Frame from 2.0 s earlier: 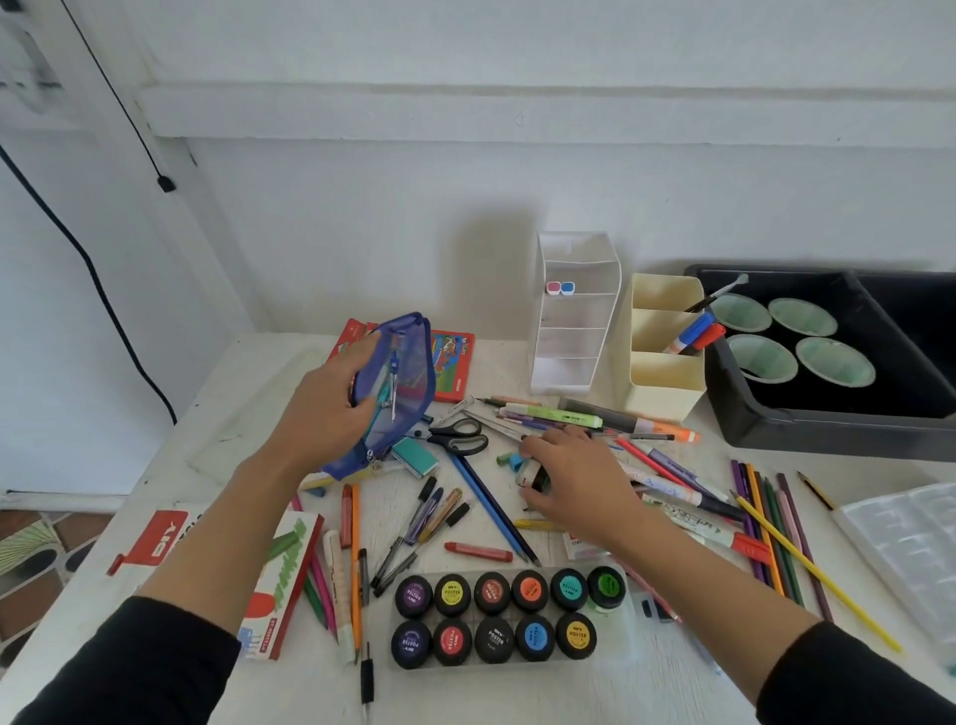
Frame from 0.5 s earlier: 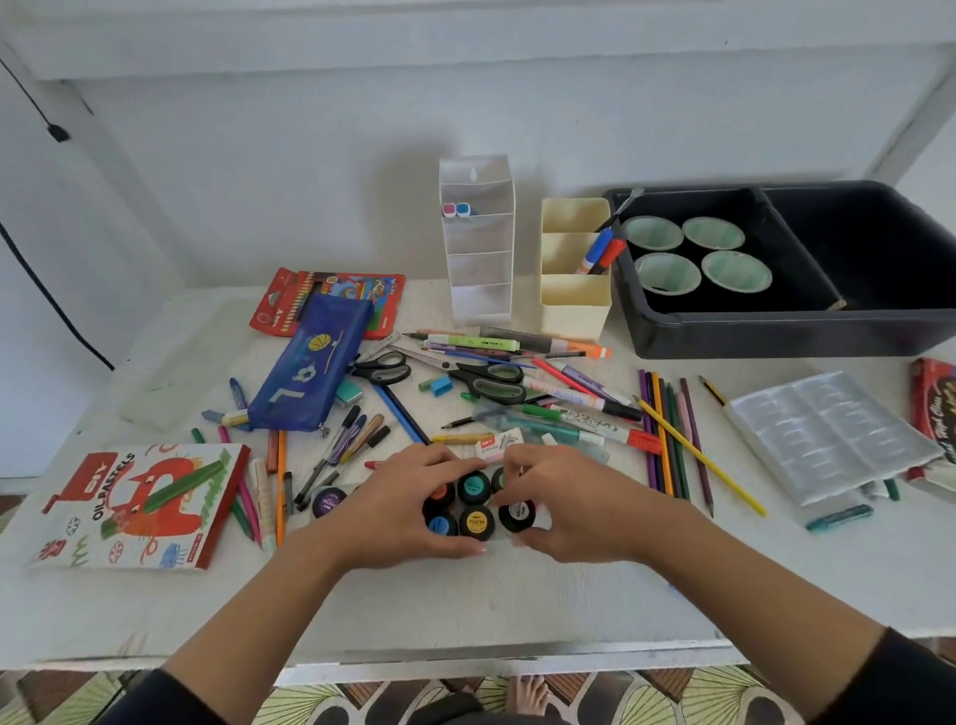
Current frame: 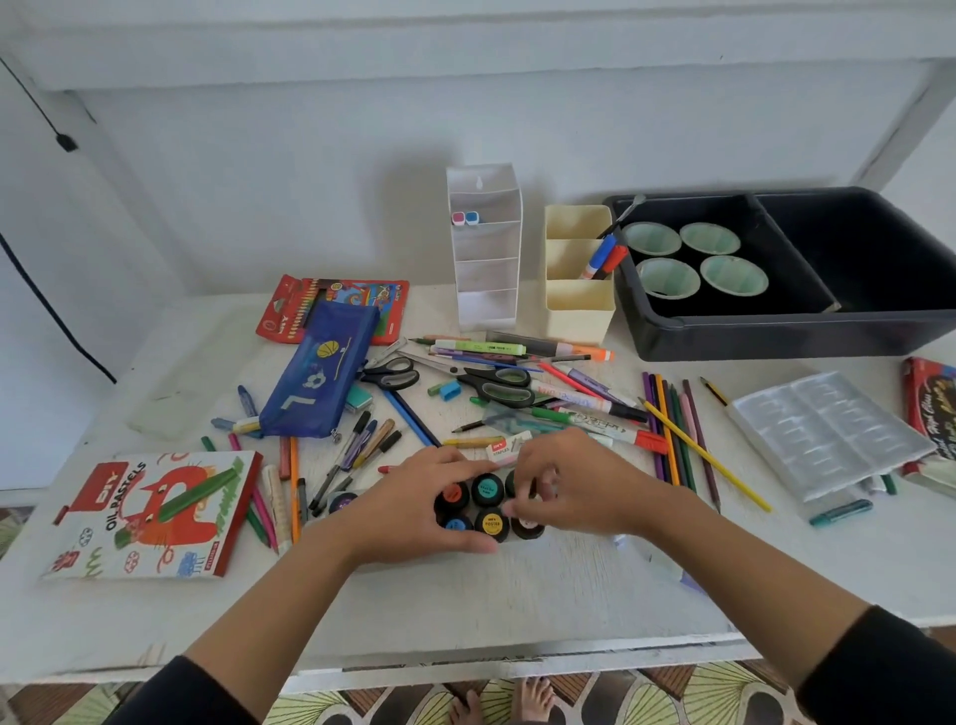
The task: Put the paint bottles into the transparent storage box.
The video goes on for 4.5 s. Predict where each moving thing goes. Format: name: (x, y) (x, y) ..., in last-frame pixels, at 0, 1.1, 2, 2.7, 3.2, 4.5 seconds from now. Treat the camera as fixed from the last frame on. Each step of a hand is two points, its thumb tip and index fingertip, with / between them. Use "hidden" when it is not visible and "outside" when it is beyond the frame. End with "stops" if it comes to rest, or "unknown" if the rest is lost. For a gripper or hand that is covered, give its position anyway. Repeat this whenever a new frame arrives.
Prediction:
blue translucent pencil pouch: (321, 369) (343, 339) (341, 340) (373, 329) (381, 357) (409, 369)
clear plastic ruler: (436, 363) (433, 360) (421, 339) (390, 364) hidden hidden
left hand: (499, 543)/(505, 465) (321, 364)/(339, 355) (278, 374)/(313, 343) (327, 365)/(354, 312) (321, 330)/(351, 338) (516, 454)/(525, 448)
right hand: (501, 503)/(520, 507) (462, 364)/(460, 365) (427, 308)/(430, 307) (405, 331)/(405, 323) (442, 334)/(461, 341) (530, 414)/(527, 417)

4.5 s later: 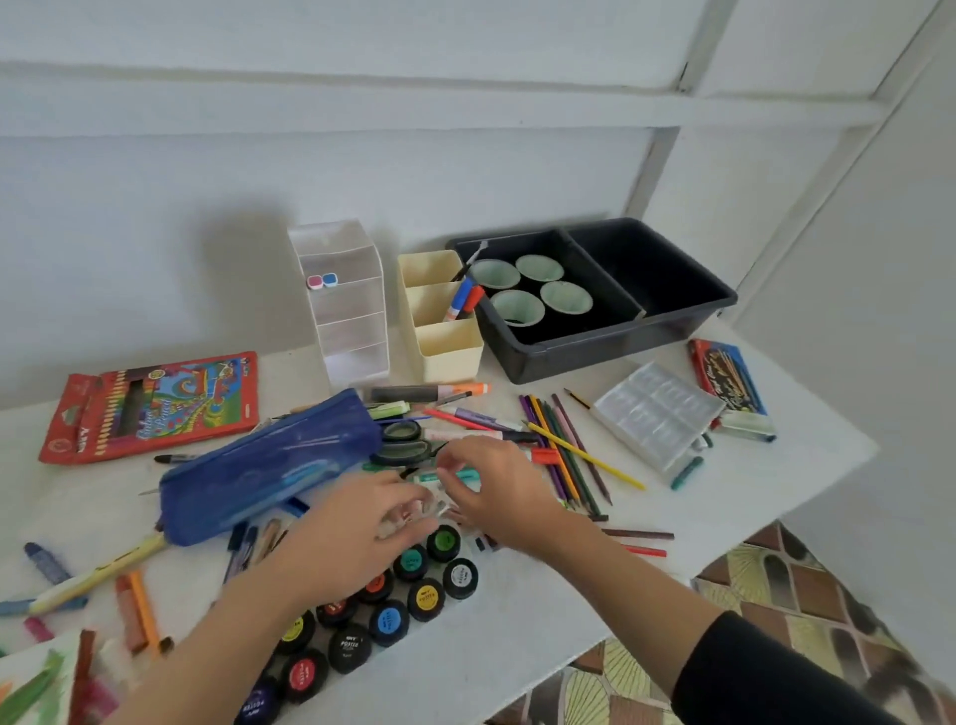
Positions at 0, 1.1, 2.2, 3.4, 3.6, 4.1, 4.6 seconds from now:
white ridged plastic tray: (657, 414) (760, 349) (759, 359) (403, 457) (185, 495) outside outside
oil pastels box: (37, 688) (37, 688) (37, 688) (37, 688) (37, 688) outside outside
brown colored pencil: (636, 534) (673, 521) (662, 492) hidden hidden hidden hidden
red colored pencil: (642, 550) (681, 532) (666, 496) hidden hidden hidden hidden
lavender marker: (603, 585) (603, 585) (610, 524) hidden hidden hidden hidden
left hand: (442, 517)/(443, 504) (659, 538)/(640, 474) (627, 478)/(613, 466) (301, 469)/(304, 457) (162, 542)/(135, 505) outside outside
right hand: (440, 468)/(436, 471) (643, 384)/(646, 372) (638, 396)/(639, 381) (363, 548)/(339, 539) (233, 578)/(200, 573) outside outside

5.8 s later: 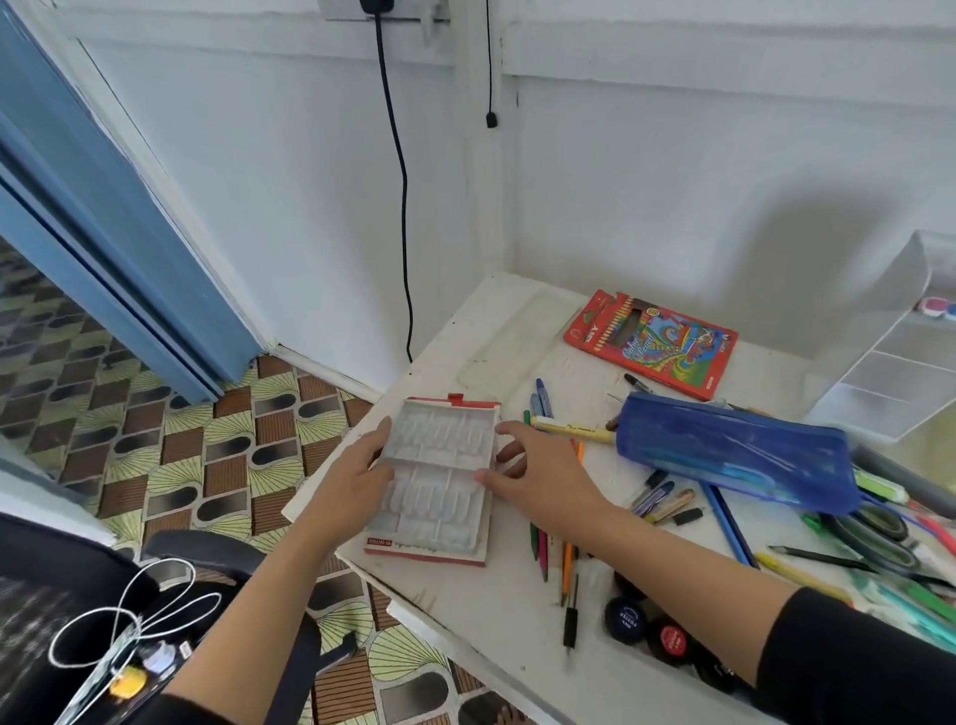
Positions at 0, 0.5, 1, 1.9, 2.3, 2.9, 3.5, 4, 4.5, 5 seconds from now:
paint bottle with white label: outside outside outside outside outside outside outside outside outside (896, 721)
clear storage box of paint bottles: (690, 635) (690, 635) (690, 635) (690, 635) (690, 635) (690, 635) (690, 635) (690, 635) (690, 635) (726, 633)
clear storage box lid: (508, 344) (508, 344) (505, 341) (807, 668) (792, 664) (776, 653) (762, 649) (766, 654) (763, 653) (778, 658)
white ridged plastic tray: (433, 478) (454, 478) stops
left hand: (393, 462)/(400, 422) (488, 372)/(490, 346) (538, 365)/(519, 317) (707, 681)/(795, 602) (714, 704)/(770, 592) (710, 705)/(736, 581) (693, 602)/(641, 535) (698, 606)/(643, 546) (684, 599)/(656, 557) (714, 621)/(668, 544)
right hand: (475, 464)/(486, 426) (546, 398)/(542, 398) (666, 402)/(660, 395) (938, 671)/(929, 680) (918, 667)/(882, 660) (878, 651)/(880, 662) (889, 659)/(952, 693) (880, 650)/(944, 695) (868, 690)/(931, 685) (853, 715)/(851, 628)

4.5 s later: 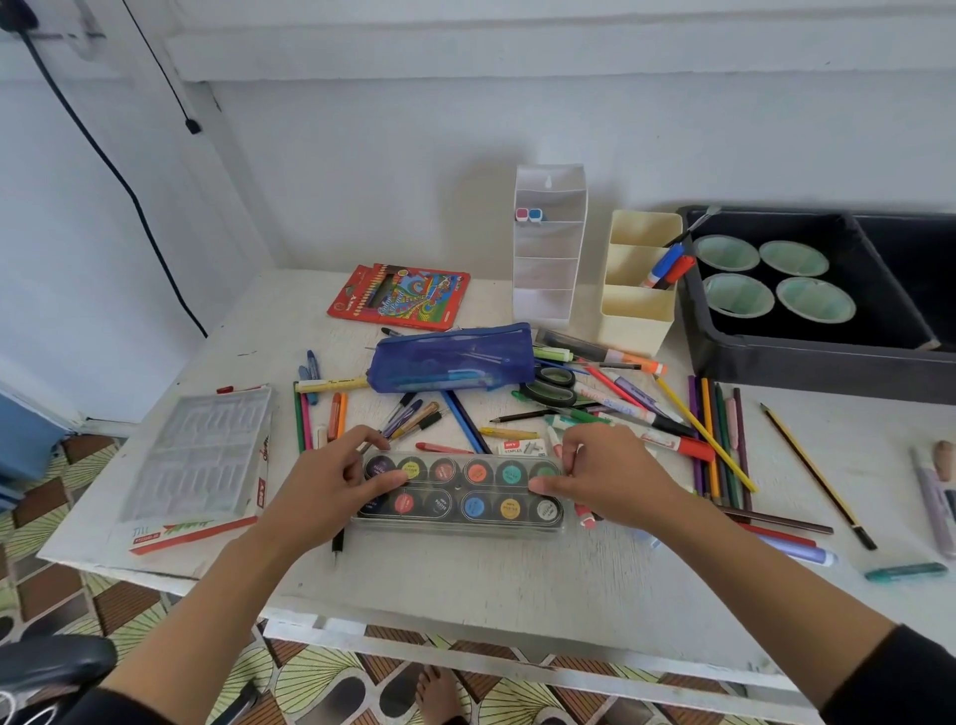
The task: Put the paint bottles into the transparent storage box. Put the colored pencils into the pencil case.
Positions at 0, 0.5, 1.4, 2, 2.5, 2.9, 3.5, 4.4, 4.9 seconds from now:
paint bottle with white label: (545, 510) (547, 495) (551, 471) (636, 323) outside outside outside (917, 350) outside
clear storage box of paint bottles: (459, 495) (460, 492) (471, 459) (537, 328) (848, 285) outside (955, 292) (901, 311) (908, 312)
clear storage box lid: (459, 487) (460, 483) (469, 451) (538, 312) (862, 266) outside outside (904, 307) (909, 308)
left hand: (402, 472)/(388, 453) (410, 476)/(400, 441) (427, 494)/(432, 417) (481, 350)/(475, 270) (796, 288)/(815, 209) outside/(949, 175) (946, 239)/(949, 227) (911, 262)/(892, 236) (826, 315)/(845, 313)
right hand: (526, 483)/(566, 465) (502, 498)/(506, 446) (513, 498)/(501, 411) (581, 360)/(606, 295) (909, 325)/(949, 259) outside outside (922, 293)/(911, 289) (898, 296)/(892, 299)

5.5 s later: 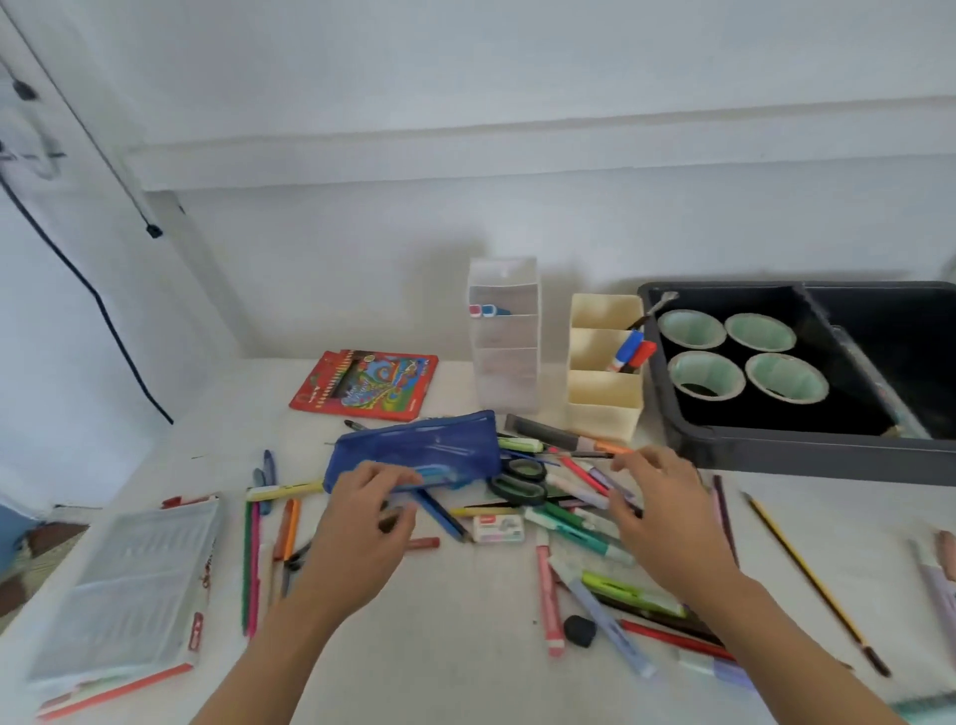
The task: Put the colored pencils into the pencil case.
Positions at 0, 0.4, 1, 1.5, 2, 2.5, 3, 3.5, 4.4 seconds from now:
red colored pencil box: (366, 384) (366, 384) (366, 384) (366, 384) (382, 389) (390, 381) (324, 313) (380, 416) (406, 400)
yellow colored pencil: (651, 502) (634, 477) (634, 492) (528, 431) (414, 406) (417, 393) (392, 340) (419, 355) (451, 342)
left hand: (411, 504)/(426, 483) (391, 490)/(400, 456) (470, 482)/(473, 450) (437, 455)/(448, 443) (327, 382)/(305, 378) (317, 371)/(310, 359) (247, 274)/(241, 249) (313, 341)/(334, 334) (368, 401)/(377, 349)
right hand: (614, 495)/(613, 472) (635, 494)/(631, 475) (653, 493)/(644, 501) (542, 434)/(527, 427) (409, 404)/(401, 398) (406, 389)/(400, 379) (375, 301)/(358, 298) (438, 297)/(424, 318) (465, 301)/(452, 311)

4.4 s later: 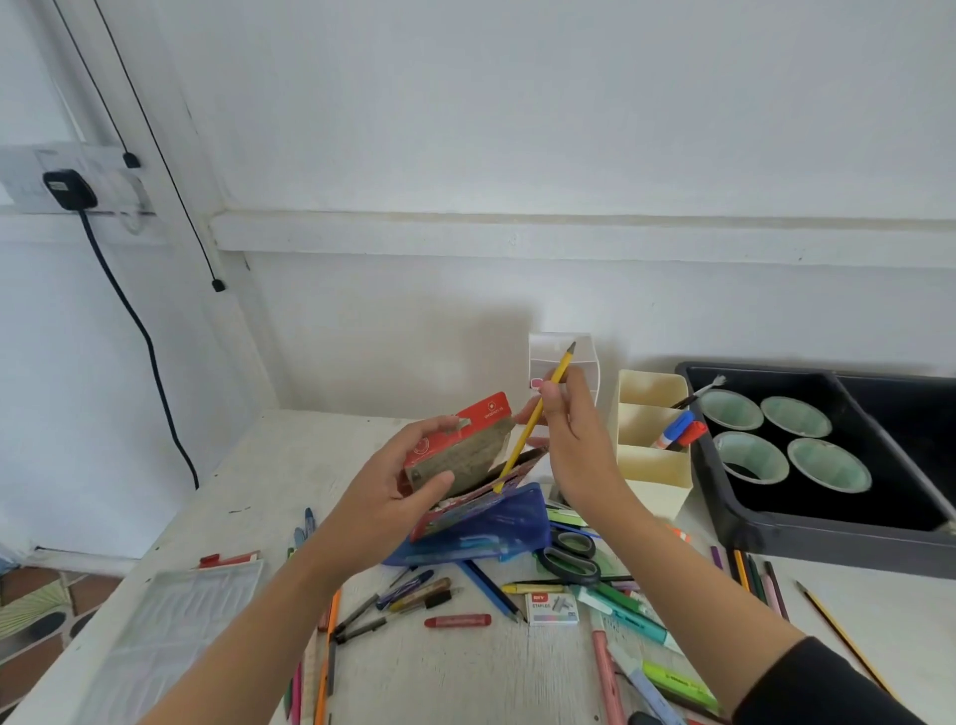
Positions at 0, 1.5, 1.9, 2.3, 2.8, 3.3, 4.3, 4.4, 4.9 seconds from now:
red colored pencil box: (466, 466) (472, 525) (470, 572) (389, 609) (107, 613) (145, 611) (173, 583) (181, 583) (220, 589)
orange colored pencil: (327, 658) (327, 658) (327, 658) (327, 658) (327, 658) (317, 668) (337, 607) (339, 591) (341, 507)
left hand: (449, 471)/(461, 421) (453, 466)/(456, 467) (451, 505)/(445, 489) (371, 530)/(361, 515) (48, 549)/(37, 542) (92, 549)/(96, 541) (121, 529)/(121, 526) (127, 533)/(127, 527) (177, 532)/(181, 519)
right hand: (546, 380)/(532, 387) (528, 419)/(520, 415) (530, 468)/(526, 482) (463, 499)/(463, 506) (325, 666)/(309, 681) (323, 677)/(296, 674) (361, 631)/(349, 628) (365, 625)/(348, 609) (341, 479)/(351, 445)

